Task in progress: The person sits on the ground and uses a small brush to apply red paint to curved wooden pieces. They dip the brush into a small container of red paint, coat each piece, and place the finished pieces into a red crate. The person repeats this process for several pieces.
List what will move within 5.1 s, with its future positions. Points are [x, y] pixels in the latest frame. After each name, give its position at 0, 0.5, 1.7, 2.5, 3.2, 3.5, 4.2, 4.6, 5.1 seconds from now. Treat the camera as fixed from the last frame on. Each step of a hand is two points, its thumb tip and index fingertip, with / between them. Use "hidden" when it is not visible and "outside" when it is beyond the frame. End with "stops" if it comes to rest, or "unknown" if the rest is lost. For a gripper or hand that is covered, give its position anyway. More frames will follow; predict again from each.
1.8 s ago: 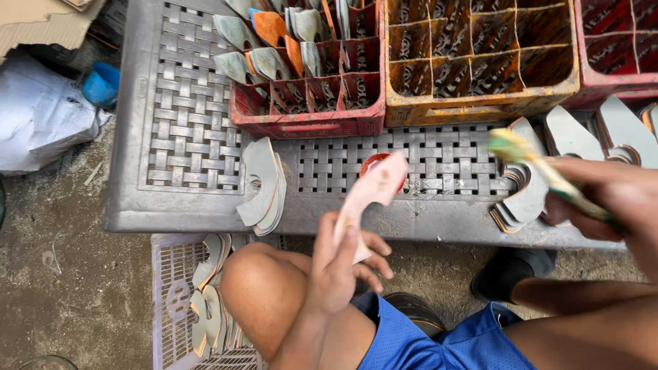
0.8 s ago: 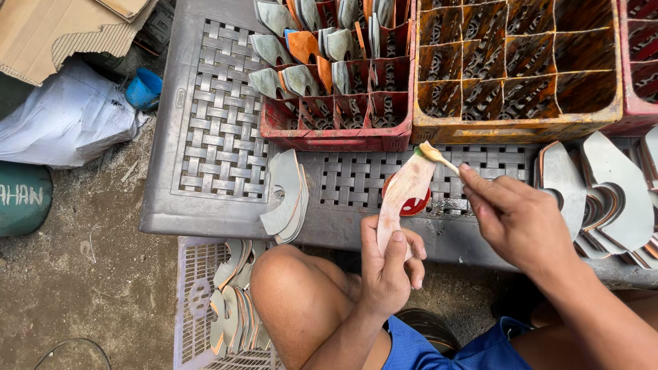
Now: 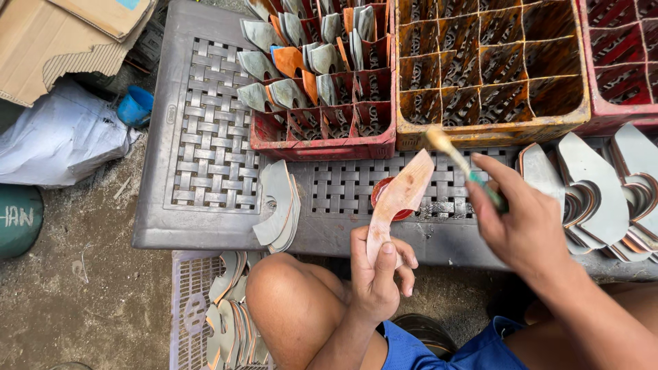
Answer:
green and white toothbrush: [466, 170] [459, 193] [439, 238] [465, 229] [478, 225] [455, 242] [467, 228] [416, 243] [421, 231]
curved pale orange piece: [397, 196] [389, 201] [365, 202] [373, 205] [381, 206] [385, 206] [397, 206] [396, 211] [400, 214]
left hand: [383, 244]/[387, 236] [375, 242]/[379, 235] [349, 241]/[354, 234] [356, 241]/[361, 235] [364, 242]/[367, 238] [368, 241]/[373, 236] [366, 237]/[389, 234] [346, 253]/[385, 243] [350, 263]/[386, 247]
right hand: [467, 191]/[477, 160] [477, 213]/[477, 199] [452, 256]/[445, 238] [473, 244]/[468, 228] [487, 252]/[489, 230] [469, 261]/[465, 247] [487, 252]/[480, 228] [440, 266]/[422, 240] [450, 256]/[433, 232]

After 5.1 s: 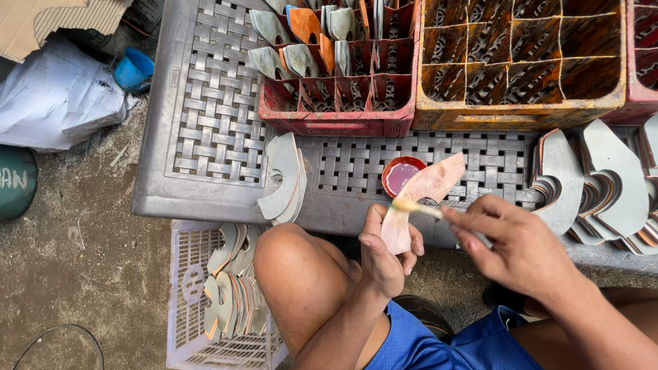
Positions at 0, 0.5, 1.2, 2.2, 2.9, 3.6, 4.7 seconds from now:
green and white toothbrush: [437, 213] [469, 186] [496, 153] [444, 172] [431, 224] [474, 170] [504, 143]
curved pale orange piece: [416, 193] [409, 186] [405, 184] [336, 145] [352, 159] [417, 200] [428, 201]
left hand: [363, 241]/[398, 227] [360, 235]/[394, 223] [363, 227]/[388, 224] [340, 198]/[323, 178] [347, 203]/[333, 191] [406, 233]/[383, 221] [409, 241]/[390, 221]
right hand: [467, 239]/[449, 213] [476, 216]/[472, 189] [505, 178]/[506, 155] [458, 194]/[456, 176] [452, 229]/[444, 226] [500, 198]/[486, 172] [526, 177]/[516, 150]

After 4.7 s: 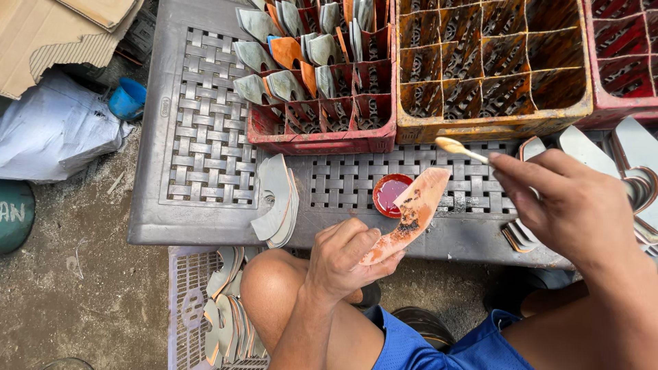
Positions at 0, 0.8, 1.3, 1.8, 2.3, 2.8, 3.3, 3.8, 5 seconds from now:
green and white toothbrush: [481, 158] [436, 223] [440, 228] [426, 223] [439, 218] [492, 174] [467, 203] [425, 257] [410, 204]
curved pale orange piece: [413, 216] [403, 204] [401, 201] [400, 199] [397, 198] [406, 208] [414, 215] [429, 226] [322, 202]
left hand: [397, 256]/[377, 237] [399, 246]/[373, 234] [411, 264]/[360, 204] [411, 258]/[355, 196] [389, 228]/[353, 193] [377, 227]/[361, 205] [381, 237]/[368, 208] [393, 258]/[399, 204] [331, 213]/[335, 192]
right hand: [504, 190]/[493, 165] [474, 236]/[457, 215] [474, 248]/[452, 223] [452, 246]/[431, 219] [460, 238]/[442, 214] [497, 197]/[497, 176] [481, 211]/[484, 186] [440, 274]/[429, 243] [430, 220]/[425, 204]

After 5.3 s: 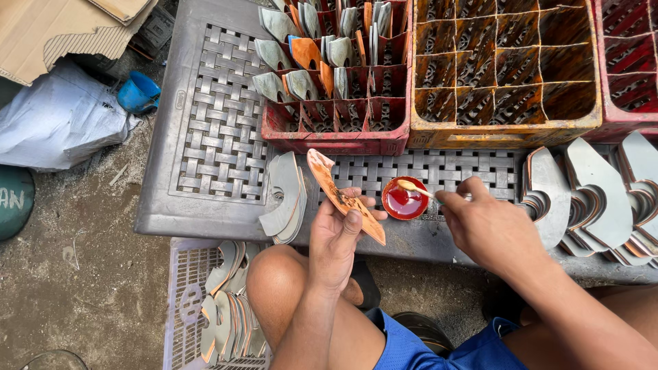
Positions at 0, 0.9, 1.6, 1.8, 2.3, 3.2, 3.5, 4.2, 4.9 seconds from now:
green and white toothbrush: [432, 195] [426, 225] [462, 199] [472, 213] [465, 192] [463, 193] [467, 192] [462, 223] [455, 196]
curved pale orange piece: [341, 199] [344, 201] [421, 253] [419, 252] [420, 248] [406, 244] [414, 247] [419, 217] [369, 192]
left hand: [354, 213]/[356, 192] [360, 212]/[359, 194] [424, 298]/[445, 265] [422, 299]/[443, 268] [427, 292]/[441, 263] [426, 293]/[433, 254] [435, 299]/[441, 261] [397, 242]/[402, 215] [363, 225]/[356, 199]
right hand: [444, 213]/[441, 196] [443, 237]/[437, 232] [477, 219]/[472, 198] [481, 228]/[472, 207] [479, 211]/[477, 192] [479, 217]/[481, 199] [479, 214]/[479, 196] [479, 235]/[473, 218] [466, 208]/[466, 184]

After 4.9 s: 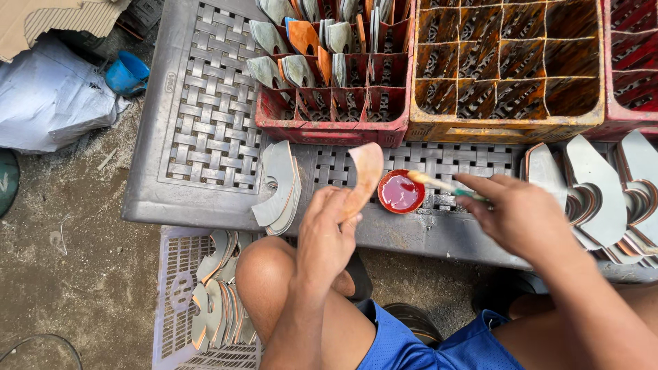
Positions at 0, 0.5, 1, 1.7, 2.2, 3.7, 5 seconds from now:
green and white toothbrush: [450, 188] [441, 188] [422, 220] [459, 182] [476, 175] [426, 211] [470, 161]
curved pale orange piece: [364, 183] [366, 183] [369, 184] [399, 195] [409, 202] [397, 187] [398, 188]
left hand: [357, 217]/[350, 190] [361, 217]/[351, 189] [364, 218]/[353, 191] [373, 229]/[376, 198] [369, 232]/[385, 204] [373, 224]/[373, 194] [381, 224]/[378, 194]
right hand: [462, 201]/[462, 176] [453, 207]/[454, 196] [438, 226]/[437, 223] [468, 200]/[467, 182] [484, 193]/[487, 176] [451, 213]/[447, 194] [474, 182]/[475, 164]

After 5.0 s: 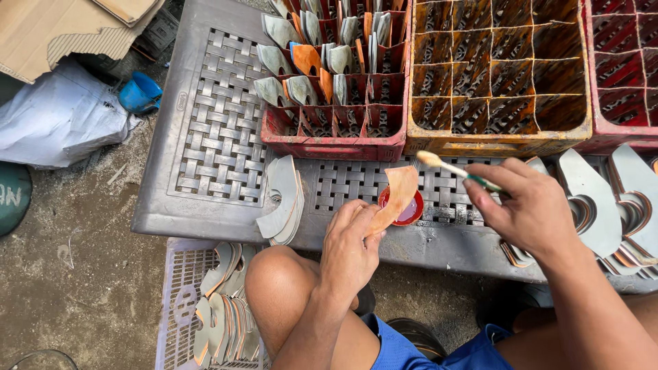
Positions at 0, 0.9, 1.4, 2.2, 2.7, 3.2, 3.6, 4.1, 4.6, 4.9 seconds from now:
green and white toothbrush: [463, 174] [421, 311] [422, 263] [339, 96] [350, 103] [488, 192] [542, 184] [540, 184] [481, 182] [528, 165]
curved pale orange piece: [396, 199] [383, 216] [393, 205] [358, 86] [359, 87] [355, 90] stops
bunch of curved grey and orange pieces: [284, 195] [284, 195] [284, 195] [284, 195] [284, 195] [278, 185] [278, 189] [284, 190] [383, 207] [400, 199]
curved grey piece: hidden hidden hidden hidden hidden hidden hidden hidden [414, 212] [466, 190]
left hand: [379, 235]/[376, 206] [358, 229]/[400, 214] [354, 230]/[406, 232] [381, 281]/[394, 266] [390, 282]/[396, 266] [286, 216]/[262, 197] [289, 220]/[267, 206] [292, 220]/[272, 207] [372, 241]/[382, 233] [380, 221]/[397, 221]
right hand: [466, 193]/[467, 176] [423, 287]/[391, 265] [424, 248]/[401, 215] [340, 106]/[342, 85] [346, 129]/[359, 67] [470, 207]/[483, 159] [509, 206]/[521, 167] [506, 206]/[519, 164] [444, 218]/[446, 209] [483, 185]/[485, 211]

